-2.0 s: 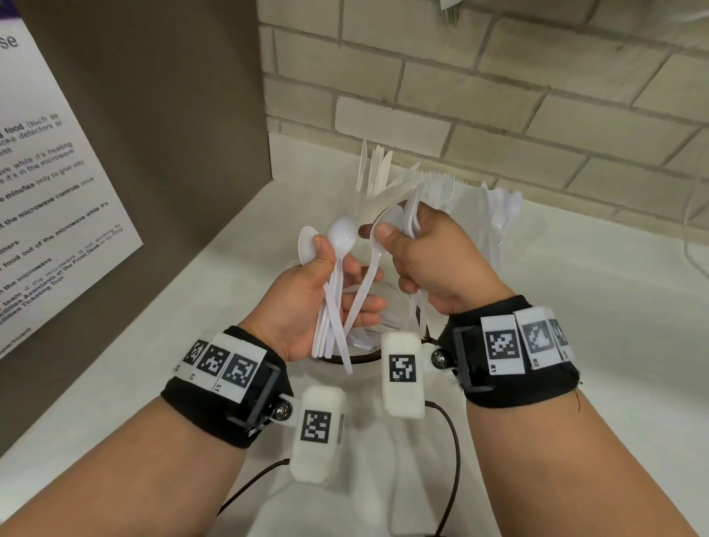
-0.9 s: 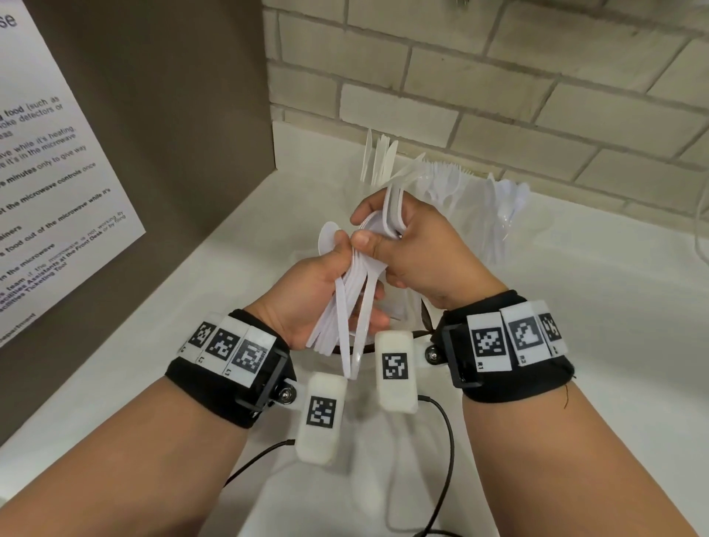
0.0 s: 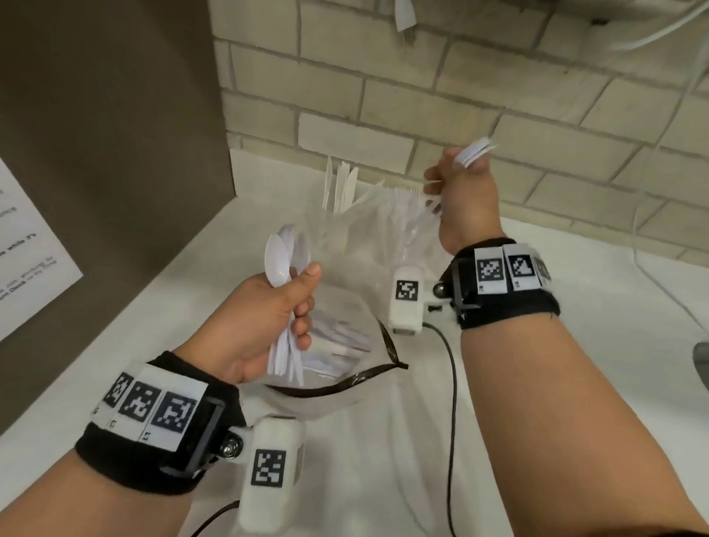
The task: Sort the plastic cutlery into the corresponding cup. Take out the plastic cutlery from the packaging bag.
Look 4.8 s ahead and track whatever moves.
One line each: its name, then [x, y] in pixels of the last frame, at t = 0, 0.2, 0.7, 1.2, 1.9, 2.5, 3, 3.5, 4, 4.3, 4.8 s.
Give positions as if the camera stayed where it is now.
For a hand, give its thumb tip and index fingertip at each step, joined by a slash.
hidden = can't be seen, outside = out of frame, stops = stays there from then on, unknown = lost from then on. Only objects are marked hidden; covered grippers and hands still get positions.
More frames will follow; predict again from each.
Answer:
clear zip packaging bag: [332, 349] [332, 349] [332, 349] [332, 349] [345, 348] [382, 351] [366, 355] [342, 378] [336, 390] [341, 382] [332, 393]
bunch of white plastic spoons: [287, 301] [299, 284] [302, 290] [344, 289] [511, 206] [463, 231] [463, 246] hidden hidden hidden hidden
small bunch of white plastic forks: [463, 166] [464, 157] [401, 209] hidden hidden hidden hidden hidden hidden hidden hidden
bunch of plastic spoons and forks: hidden hidden hidden hidden hidden hidden [360, 352] [343, 366] [347, 345] [339, 365] [380, 327]
left hand: [322, 264]/[311, 284] [334, 254]/[320, 275] [342, 266]/[328, 285] [394, 310]/[379, 310] [333, 365]/[326, 328] [377, 385]/[377, 299] [345, 375]/[347, 327] [332, 411]/[322, 342] [296, 383]/[321, 323] [300, 394]/[315, 330] [304, 405]/[319, 329]
right hand: [445, 168]/[443, 156] [449, 155]/[453, 139] [410, 198]/[406, 187] [321, 274]/[328, 213] [516, 164]/[537, 160] [467, 208]/[485, 214] [465, 229]/[450, 232] [345, 389]/[357, 358] [364, 356]/[361, 337] [348, 384]/[347, 353] [362, 346]/[363, 353]

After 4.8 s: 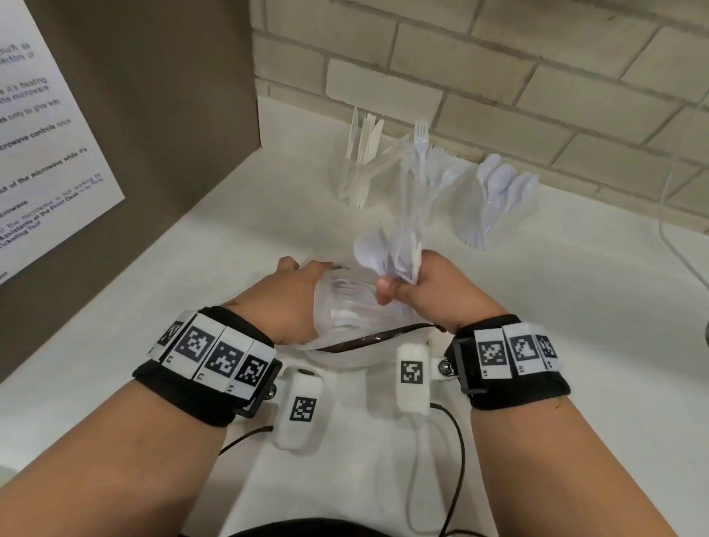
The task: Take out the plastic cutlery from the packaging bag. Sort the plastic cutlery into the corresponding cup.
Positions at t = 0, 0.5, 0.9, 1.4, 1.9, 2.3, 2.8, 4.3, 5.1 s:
clear zip packaging bag: [349, 312] [366, 307] stops
bunch of plastic spoons and forks: [397, 264] [429, 214] [405, 195] [365, 225] [345, 207] [337, 223] [337, 236] [298, 230] [293, 221]
pair of cream plastic knives: hidden hidden hidden [394, 199] [358, 196] [362, 213] [358, 243] [427, 90] [364, 138]
left hand: [320, 334]/[337, 268] [351, 223]/[361, 222] [356, 228]/[391, 230] [413, 245]/[396, 227] [369, 198]/[375, 219] [372, 228]/[380, 212] [371, 242]/[382, 227] [317, 217]/[325, 229] [312, 212]/[324, 232]
right hand: [377, 281]/[379, 288] [404, 196]/[400, 199] [360, 205]/[372, 193] [339, 239]/[331, 237] [319, 281]/[325, 262] [353, 198]/[373, 190] [353, 212]/[368, 210] [435, 99]/[433, 82] [376, 75]/[385, 59]

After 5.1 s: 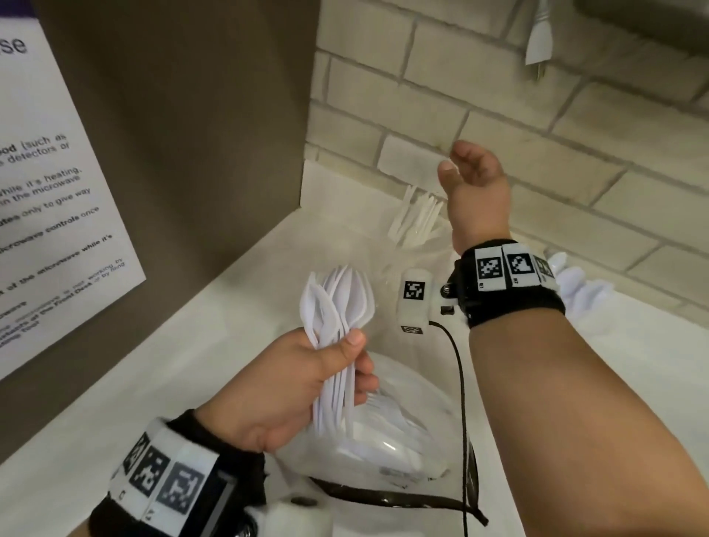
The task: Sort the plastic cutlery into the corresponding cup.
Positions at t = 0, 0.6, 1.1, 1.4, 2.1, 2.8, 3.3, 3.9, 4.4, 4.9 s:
bunch of plastic spoons and forks: [336, 343] [391, 373] [394, 385] [394, 392] [401, 402] [390, 392] [400, 400] [405, 410] [413, 426] [413, 436]
bunch of white and clear plastic forks: hidden [439, 378] [467, 350] [559, 346] [523, 365] [572, 341] [478, 321] [497, 333] [492, 329] [519, 334]
left hand: [361, 334]/[370, 355] [433, 382]/[440, 361] [431, 399]/[448, 387] [427, 393]/[447, 393] [436, 395]/[442, 406] [423, 392]/[443, 392] [431, 414]/[445, 426] [442, 434]/[442, 449] [459, 440]/[463, 458] [455, 437]/[467, 505]
right hand: [443, 166]/[454, 149] [425, 335]/[425, 354] [481, 325]/[463, 322] [570, 311]/[573, 302] [475, 325]/[474, 345] [516, 288]/[526, 304] [440, 320]/[442, 307] [446, 327]/[453, 326] [443, 343]/[458, 328] [462, 361]/[462, 340]

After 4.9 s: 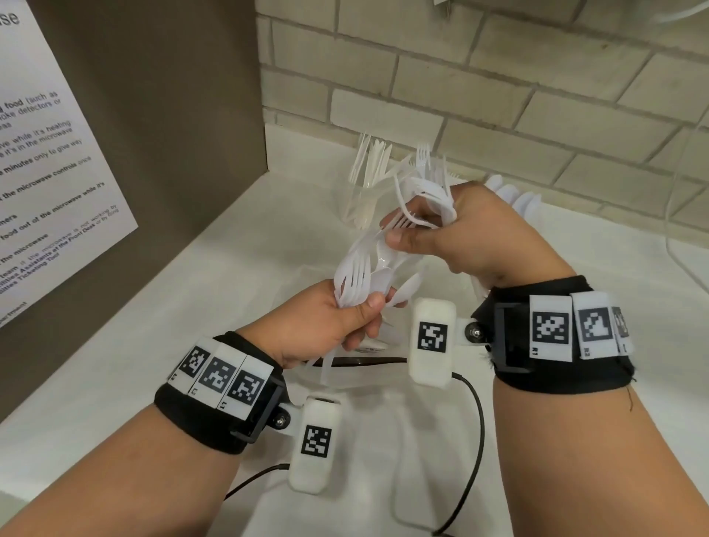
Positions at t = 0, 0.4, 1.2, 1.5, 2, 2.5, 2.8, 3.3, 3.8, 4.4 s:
bunch of plastic spoons and forks: [357, 290] [359, 293] [365, 298] [362, 296] [346, 270] [347, 270] [352, 267] [330, 251] stops
bunch of white and clear plastic forks: [427, 207] [436, 193] [414, 207] [519, 145] [403, 228] [427, 238] [423, 236] [502, 119] [451, 161] [421, 189]
left hand: [389, 289]/[397, 325] [388, 294]/[377, 326] [394, 303]/[395, 330] [391, 300]/[397, 318] [394, 270]/[392, 260] [368, 237]/[380, 260] [380, 252]/[387, 264] [358, 235]/[357, 259] stops
right hand: [388, 233]/[389, 222] [398, 195]/[395, 199] [381, 226]/[394, 221] [477, 117]/[479, 118] [345, 247]/[374, 233] [386, 220]/[388, 231] [373, 229]/[379, 237] [468, 126]/[516, 98] [422, 156]/[445, 145] [422, 161]/[422, 156]

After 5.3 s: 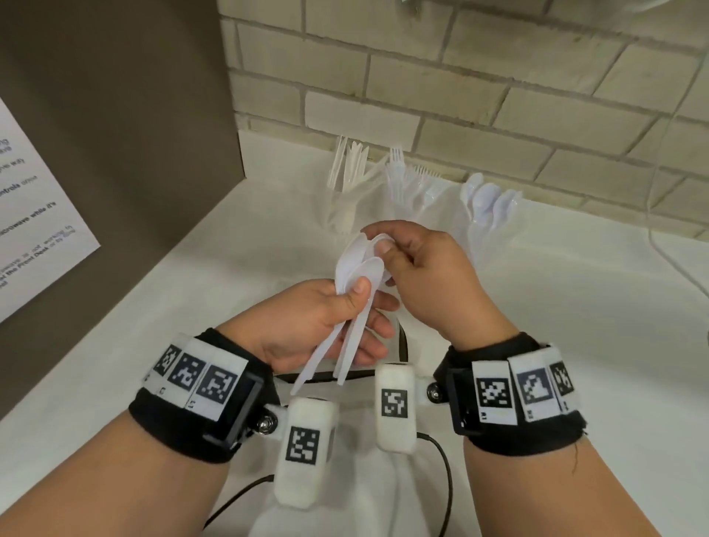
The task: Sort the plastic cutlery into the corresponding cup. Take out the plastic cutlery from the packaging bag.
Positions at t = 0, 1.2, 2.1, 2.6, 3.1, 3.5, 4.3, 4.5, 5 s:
clear zip packaging bag: [354, 343] [354, 343] [376, 333] [363, 342] [361, 351] [361, 336] [358, 343] [358, 345] [350, 341]
bunch of plastic spoons and forks: [352, 304] [386, 272] [473, 212] hidden hidden hidden hidden hidden hidden
bunch of plastic knives and spoons: [352, 333] [352, 333] [352, 333] [352, 333] [359, 341] [351, 343] [349, 332] [352, 334] [373, 302]
left hand: [372, 283]/[397, 310] [365, 265]/[372, 293] [331, 355]/[346, 296] [351, 346]/[341, 300] [330, 359]/[354, 310] [338, 350]/[335, 300] [309, 329]/[329, 301] [319, 335]/[334, 300] [318, 340]/[332, 299]
right hand: [385, 238]/[362, 231] [407, 225]/[406, 224] [491, 197]/[498, 185] [369, 321]/[363, 310] [355, 366]/[370, 323] [355, 367]/[362, 351] [355, 360]/[353, 334] [351, 363]/[347, 335] [352, 321]/[355, 285]

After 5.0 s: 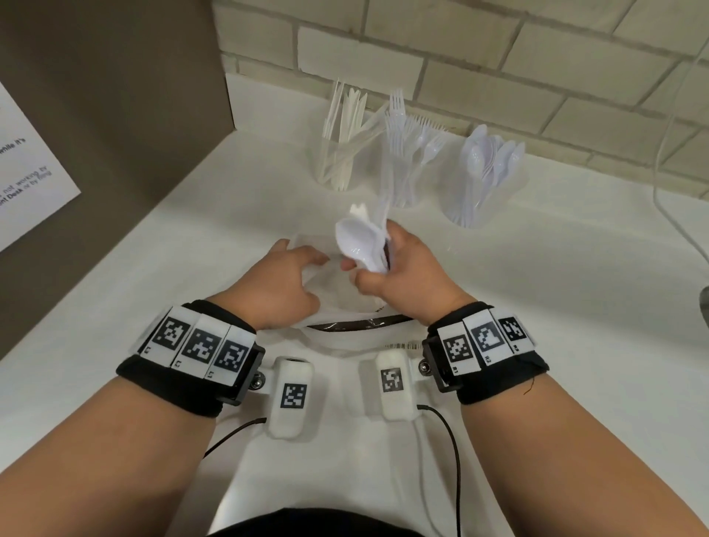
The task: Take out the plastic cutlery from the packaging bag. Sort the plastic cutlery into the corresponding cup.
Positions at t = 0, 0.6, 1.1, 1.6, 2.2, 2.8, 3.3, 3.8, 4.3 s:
clear zip packaging bag: [346, 290] [346, 299] [365, 319] stops
bunch of plastic knives and spoons: [370, 249] [407, 249] [386, 247] [354, 241] [408, 137] [374, 179] [350, 153] [295, 169] [346, 190]
left hand: [313, 293]/[327, 253] [338, 341]/[329, 255] [361, 288]/[330, 233] [394, 200]/[395, 190] [339, 200]/[384, 204] [391, 213]/[388, 195] [397, 203]/[389, 200] [336, 192]/[332, 202] [370, 242]/[363, 222]
right hand: [348, 273]/[351, 236] [374, 257]/[395, 233] [354, 261]/[366, 231] [312, 287]/[310, 264] [337, 185]/[353, 172] [328, 233]/[330, 227] [323, 270]/[305, 247] [343, 184]/[370, 212] [369, 148]/[378, 165]

